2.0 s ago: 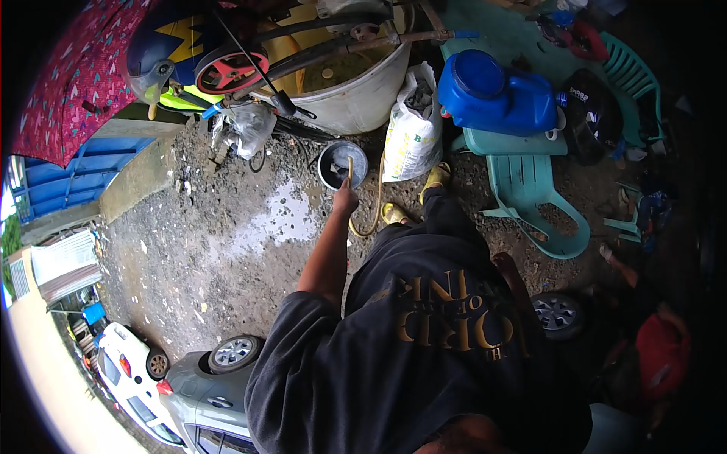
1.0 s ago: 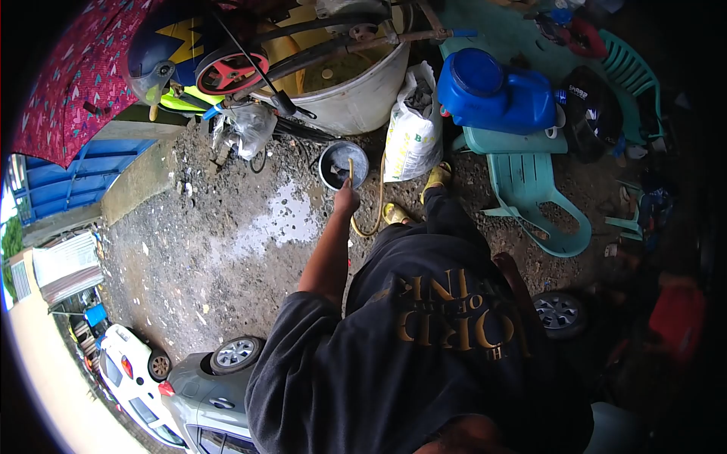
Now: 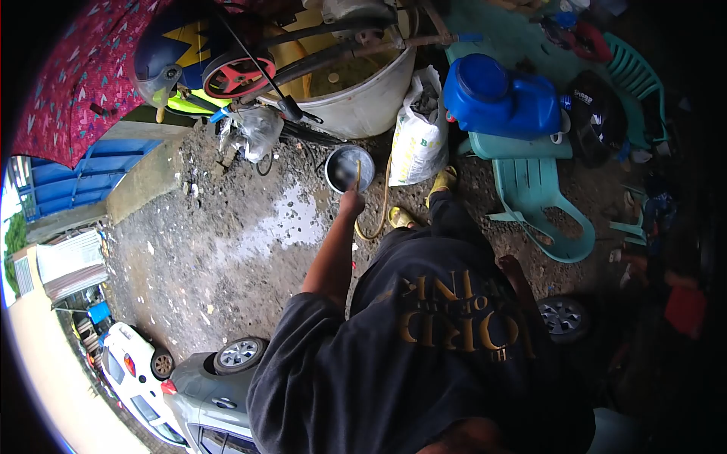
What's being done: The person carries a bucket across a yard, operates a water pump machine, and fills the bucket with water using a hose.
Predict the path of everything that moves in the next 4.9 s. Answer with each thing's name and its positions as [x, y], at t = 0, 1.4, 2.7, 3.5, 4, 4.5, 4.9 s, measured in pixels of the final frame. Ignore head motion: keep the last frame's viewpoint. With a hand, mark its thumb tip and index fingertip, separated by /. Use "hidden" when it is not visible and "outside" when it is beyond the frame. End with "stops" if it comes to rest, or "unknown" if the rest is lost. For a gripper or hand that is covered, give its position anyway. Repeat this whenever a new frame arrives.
yellow hose: [374, 236] [369, 237] [370, 235] [373, 236] [372, 238] [379, 219] [375, 201]
left hand: [358, 194]/[353, 181] [353, 194]/[349, 179] [353, 195]/[346, 182] [356, 195]/[349, 182] [354, 195]/[350, 183] [353, 179]/[357, 175] [356, 166]/[360, 163]
right hand: [500, 262]/[498, 260] [497, 263]/[495, 261] [497, 261]/[496, 260] [499, 261]/[496, 259] [498, 261]/[498, 260] [406, 216]/[404, 205] [391, 214]/[378, 197]

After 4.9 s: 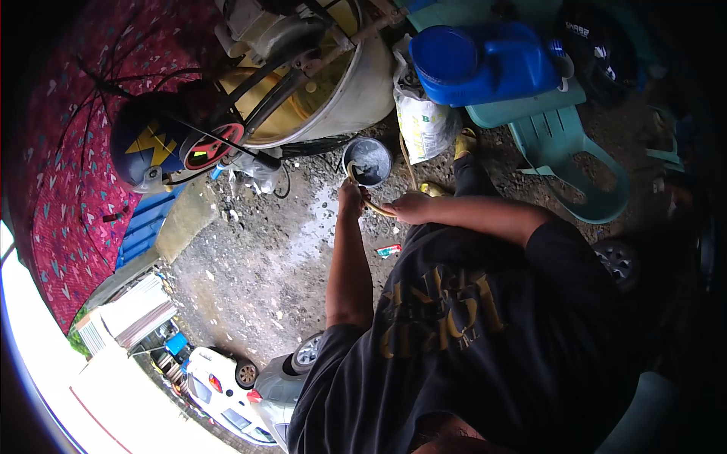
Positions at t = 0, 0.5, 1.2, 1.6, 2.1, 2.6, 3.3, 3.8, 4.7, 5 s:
yellow hose: [382, 211] [382, 203] [392, 214] [396, 223] stops
left hand: [355, 180]/[358, 175] [352, 175]/[357, 173] [362, 187]/[367, 183] [367, 197]/[373, 194] [368, 199]/[372, 194] [365, 200]/[370, 196] [367, 202]/[372, 196] [372, 203]/[375, 197] [370, 202]/[370, 193] [370, 202]/[368, 193]
right hand: [399, 221]/[383, 207] [402, 211]/[386, 201] [411, 219]/[394, 211] [417, 229]/[399, 219] stops

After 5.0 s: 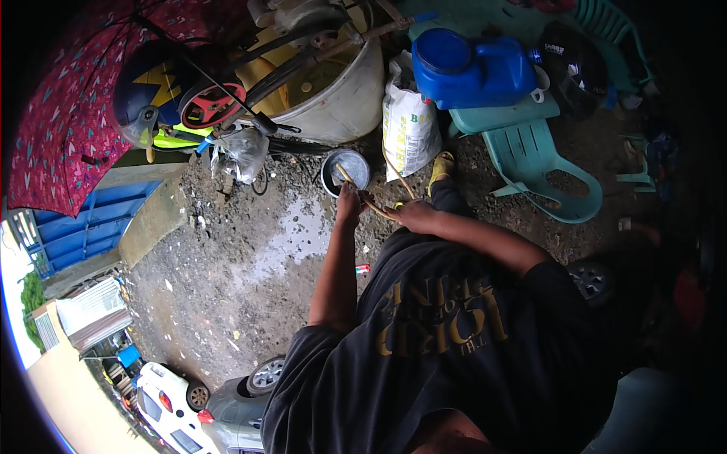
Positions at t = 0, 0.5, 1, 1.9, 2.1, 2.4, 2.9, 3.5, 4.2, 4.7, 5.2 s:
yellow hose: [382, 212] [381, 211] [386, 212] [384, 193] [386, 192] [386, 191] [390, 187] [389, 189] [381, 181] [376, 177] [374, 178]
left hand: [356, 187]/[354, 180] [356, 187]/[353, 179] [356, 185]/[358, 180] [367, 203]/[360, 197] [365, 226]/[355, 220] [361, 237]/[352, 235] [366, 244]/[362, 245] [364, 233]/[360, 227] [361, 222]/[361, 217] [357, 214]/[357, 211] [359, 217]/[358, 213]
right hand: [403, 219]/[383, 209] [404, 218]/[383, 209] [404, 219]/[387, 209] [405, 215]/[402, 208] [405, 213]/[403, 207] [404, 212]/[402, 205] [405, 209]/[402, 201] [404, 209]/[400, 202] [399, 204]/[396, 196] [395, 197]/[390, 189] [393, 200]/[390, 192]

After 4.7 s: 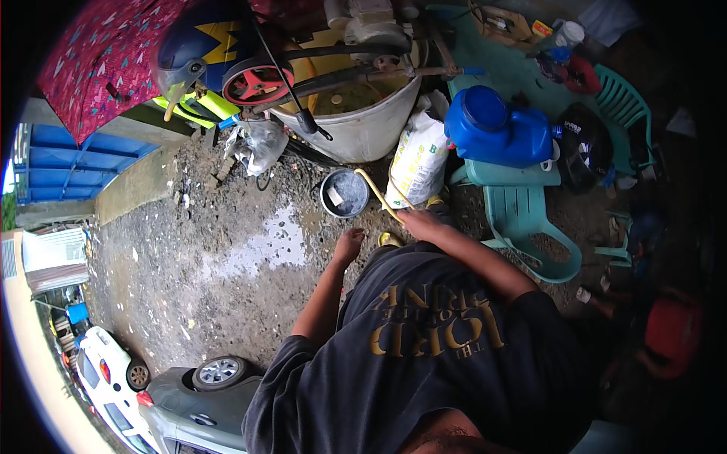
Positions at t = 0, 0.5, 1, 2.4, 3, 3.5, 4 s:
yellow hose: [384, 203] [382, 204] [388, 166] [425, 118] stops
left hand: [363, 234]/[362, 231] [363, 237]/[362, 233] [375, 223]/[371, 215] [386, 109]/[379, 91] [389, 109]/[375, 108] [387, 112]/[371, 109] [385, 117]/[371, 117]
right hand: [405, 226]/[402, 218] [403, 228]/[401, 221] [412, 207]/[413, 198] outside [394, 8]/[393, 11] stops

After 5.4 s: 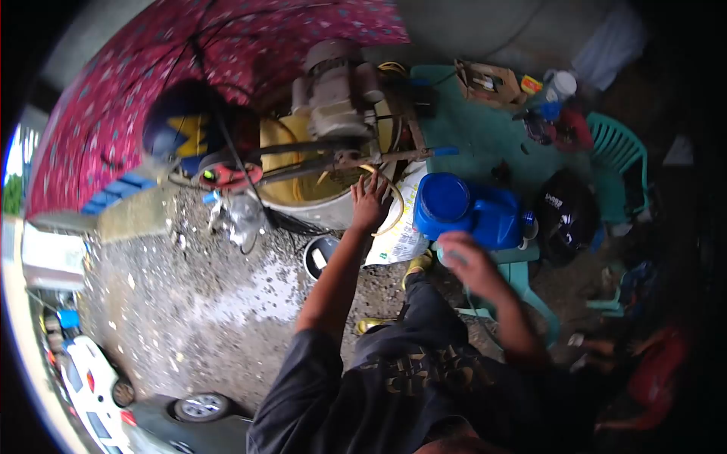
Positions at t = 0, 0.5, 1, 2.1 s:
dark plastic bucket: [321, 258] [321, 258] [321, 258] [311, 274]
left hand: [392, 198]/[387, 178] [366, 335]/[356, 324] [355, 345]/[345, 348] [351, 336]/[345, 339]
right hand: [447, 257]/[444, 244] [368, 323]/[379, 321] [331, 274]/[344, 275] [303, 286]/[303, 282]

